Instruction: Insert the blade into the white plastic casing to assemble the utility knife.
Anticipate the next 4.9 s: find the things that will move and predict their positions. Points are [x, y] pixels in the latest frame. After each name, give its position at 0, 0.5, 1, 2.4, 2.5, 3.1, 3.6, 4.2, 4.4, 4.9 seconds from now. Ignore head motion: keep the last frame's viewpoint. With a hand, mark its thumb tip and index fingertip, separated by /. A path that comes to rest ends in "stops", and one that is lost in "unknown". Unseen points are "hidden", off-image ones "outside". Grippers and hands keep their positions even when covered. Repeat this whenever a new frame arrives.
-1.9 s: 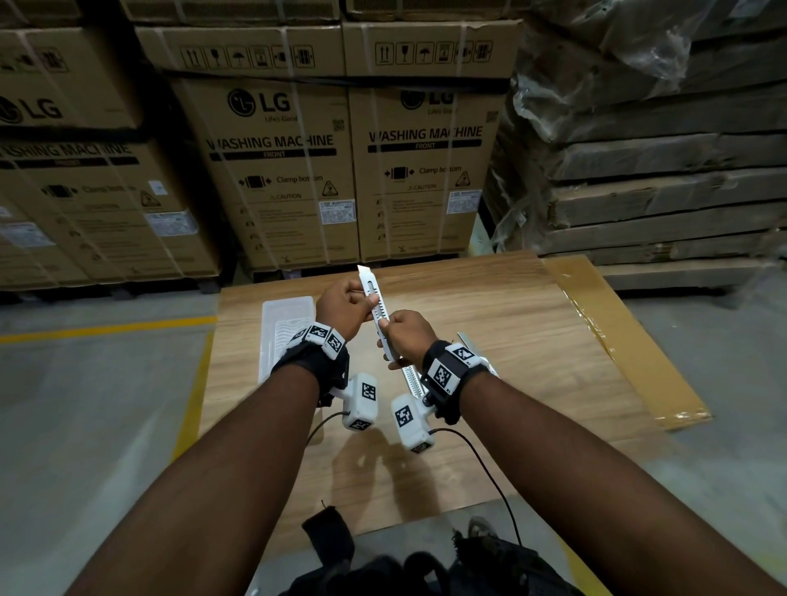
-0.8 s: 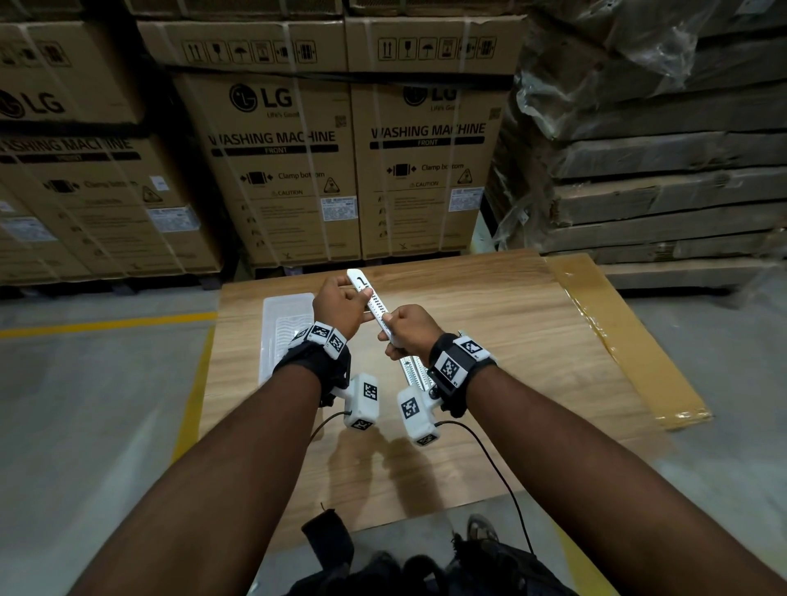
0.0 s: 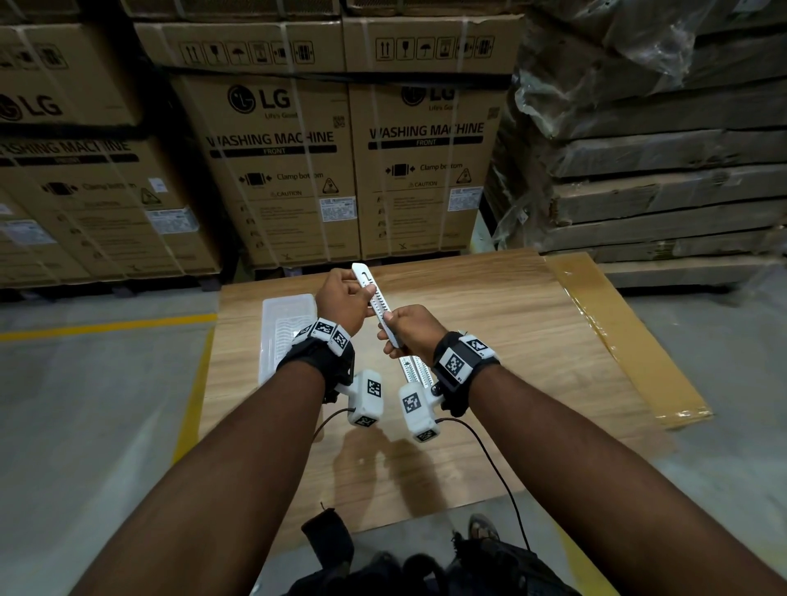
white utility knife: [378, 305] [375, 293] [417, 284] [419, 314] [425, 322] [439, 355] stops
white utility knife: hidden hidden hidden hidden hidden [485, 358] [485, 358] [493, 374] [490, 377] [445, 327]
left hand: [368, 287]/[358, 279] [363, 285]/[347, 269] [383, 300]/[388, 307] [409, 288]/[406, 283] [412, 297]/[409, 294] [413, 338]/[423, 332] [421, 353]/[425, 348] [433, 364]/[447, 361] [434, 366]/[444, 366] [426, 303]/[425, 307]
right hand: [384, 313]/[380, 328] [394, 303]/[392, 310] [411, 282]/[413, 283] [414, 317]/[420, 314] [420, 324]/[426, 321] [433, 356]/[439, 359] [437, 356]/[439, 356] [485, 373]/[494, 367] [481, 377]/[491, 381] [434, 316]/[437, 319]

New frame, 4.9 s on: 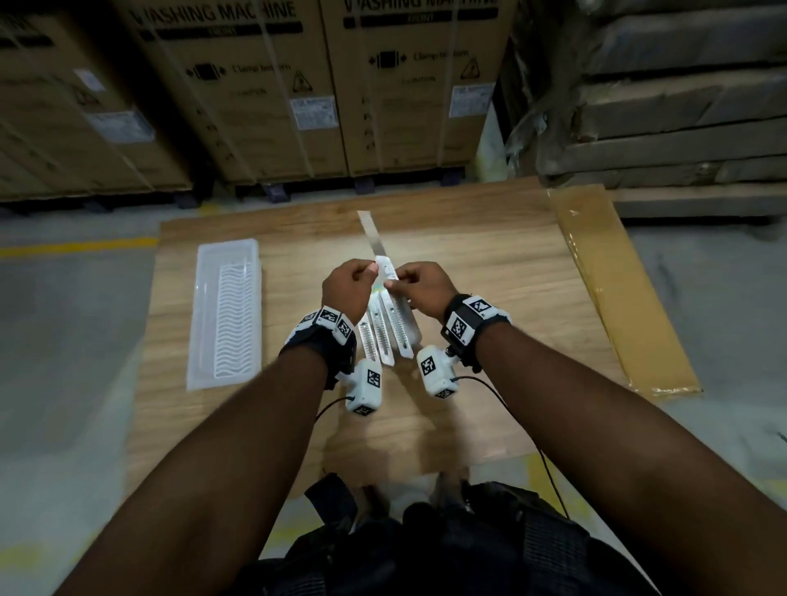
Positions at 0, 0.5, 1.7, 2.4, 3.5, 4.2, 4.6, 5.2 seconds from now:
white utility knife: [397, 297] [348, 289] [294, 307] [300, 313] [306, 305] [304, 310] [299, 307] [304, 301]
left hand: [375, 268]/[377, 270] [320, 247]/[325, 254] [270, 254]/[273, 262] [280, 268]/[280, 267] [287, 270]/[282, 262] [286, 279]/[280, 271] [288, 281]/[284, 271] [295, 283]/[287, 270]
right hand: [385, 284]/[389, 287] [326, 260]/[335, 272] [278, 282]/[286, 294] [284, 281]/[295, 304] [297, 293]/[301, 310] [315, 314]/[297, 317] [300, 309]/[300, 327] [317, 318]/[302, 318]

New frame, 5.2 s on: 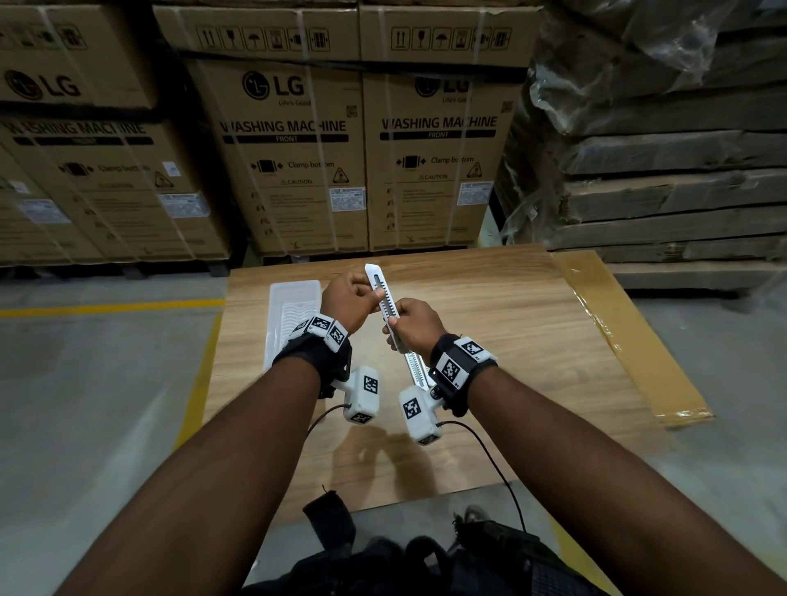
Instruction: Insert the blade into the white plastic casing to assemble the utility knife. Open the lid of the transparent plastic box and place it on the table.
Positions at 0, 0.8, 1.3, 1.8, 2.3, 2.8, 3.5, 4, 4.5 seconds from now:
white utility knife: [386, 306] [386, 295] [382, 288] [410, 271] [401, 300] [402, 296] [444, 329] [458, 352] [455, 348]
left hand: [380, 291]/[372, 283] [380, 282]/[378, 279] [375, 283]/[355, 259] [384, 286]/[386, 289] [388, 269]/[390, 265] [387, 264]/[390, 262] [419, 318]/[431, 302] [419, 343]/[424, 334] [389, 345]/[394, 338]
right hand: [396, 320]/[385, 319] [396, 310]/[391, 318] [396, 300]/[397, 305] [413, 273]/[418, 272] [407, 301]/[398, 293] [406, 297]/[399, 293] [444, 331]/[440, 329] [457, 346]/[456, 347] [450, 341]/[457, 342]

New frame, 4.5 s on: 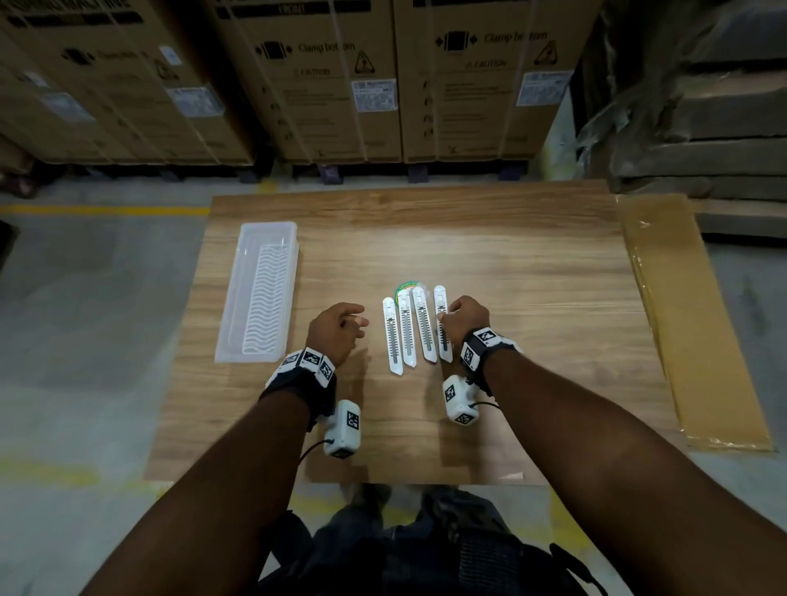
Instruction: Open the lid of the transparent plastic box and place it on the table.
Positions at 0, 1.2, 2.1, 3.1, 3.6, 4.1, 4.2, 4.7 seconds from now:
transparent plastic box with wavy insert: [261, 292] [264, 296] [329, 321] [331, 321] [322, 324] stops
transparent plastic lid: [257, 290] [266, 293] [331, 318] [333, 318] [324, 321] stops
left hand: [353, 320]/[363, 311] [248, 317]/[233, 297] [308, 331]/[295, 314] [317, 324]/[297, 311] [312, 365]/[287, 386] [313, 372]/[287, 377] [310, 370]/[289, 370] [316, 385]/[291, 395]
right hand: [437, 314]/[448, 314] [280, 315]/[293, 304] [349, 332]/[363, 326] [344, 321]/[367, 312] [336, 367]/[361, 382] [339, 367]/[366, 362] [334, 365]/[360, 365] [318, 388]/[349, 395]

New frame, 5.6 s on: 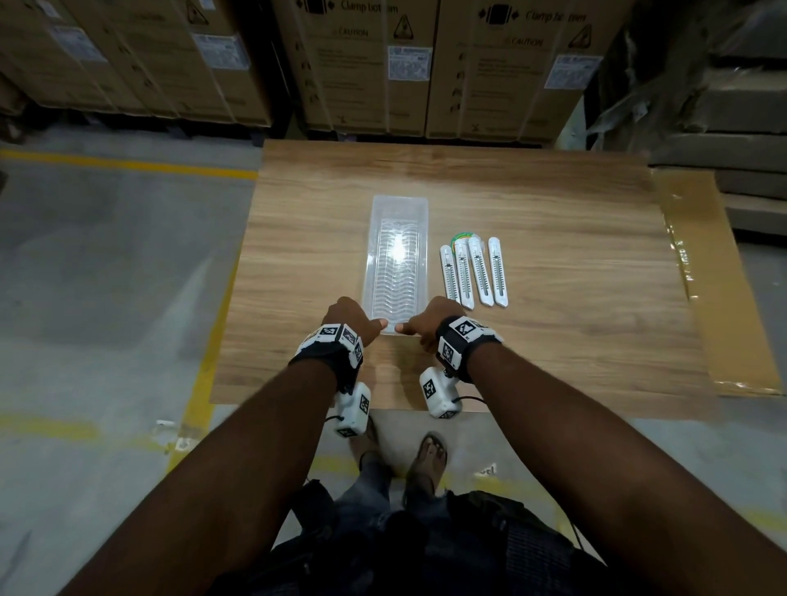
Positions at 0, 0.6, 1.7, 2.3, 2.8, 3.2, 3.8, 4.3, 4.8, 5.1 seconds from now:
left hand: [386, 321]/[349, 313] [372, 274]/[354, 276] [385, 218]/[365, 213] [390, 226]/[367, 209] [394, 227]/[394, 191] [395, 226]/[394, 189] [385, 252]/[366, 248] [385, 254]/[365, 249] [388, 255]/[367, 259] [384, 254]/[364, 251]
right hand: [391, 329]/[419, 332] [415, 270]/[436, 270] [412, 229]/[439, 217] [409, 232]/[433, 215] [408, 229]/[416, 198] [411, 228]/[417, 192] [417, 254]/[438, 261] [423, 258]/[438, 261] [405, 255]/[434, 261] [407, 254]/[431, 259]

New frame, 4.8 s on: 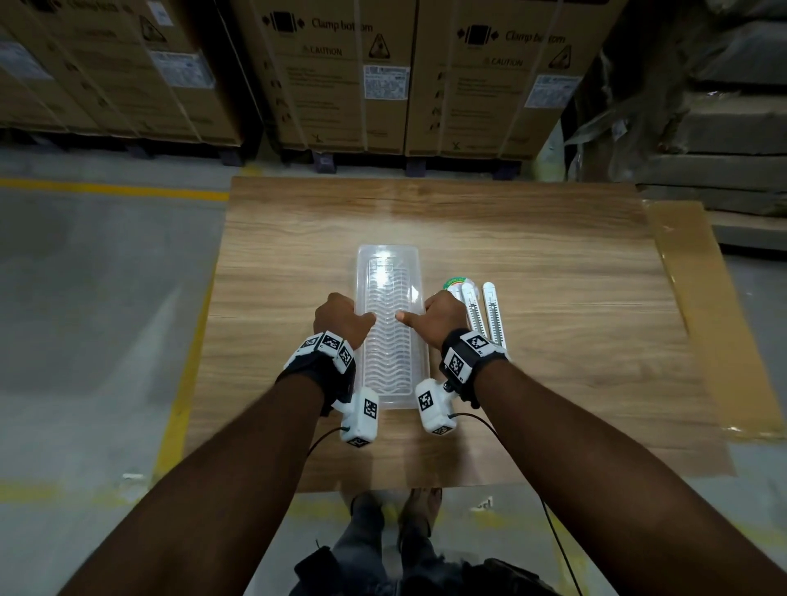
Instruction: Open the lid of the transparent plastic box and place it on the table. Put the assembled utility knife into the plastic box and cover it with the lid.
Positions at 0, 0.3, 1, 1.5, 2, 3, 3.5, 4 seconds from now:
transparent plastic lid: [390, 323] [388, 325] [388, 323] [374, 324] [338, 352] [300, 340] [304, 341] [297, 339]
left hand: [377, 313]/[353, 316] [372, 312]/[349, 307] [372, 290]/[348, 272] [349, 321]/[338, 293] [310, 352]/[296, 326] [277, 347]/[266, 321] [293, 355]/[278, 331] [307, 345]/[295, 310]
right hand: [396, 312]/[427, 318] [397, 312]/[424, 315] [399, 280]/[419, 273] [401, 321]/[408, 278] [365, 338]/[377, 320] [314, 334]/[335, 328] [309, 338]/[332, 330] [336, 323]/[343, 318]

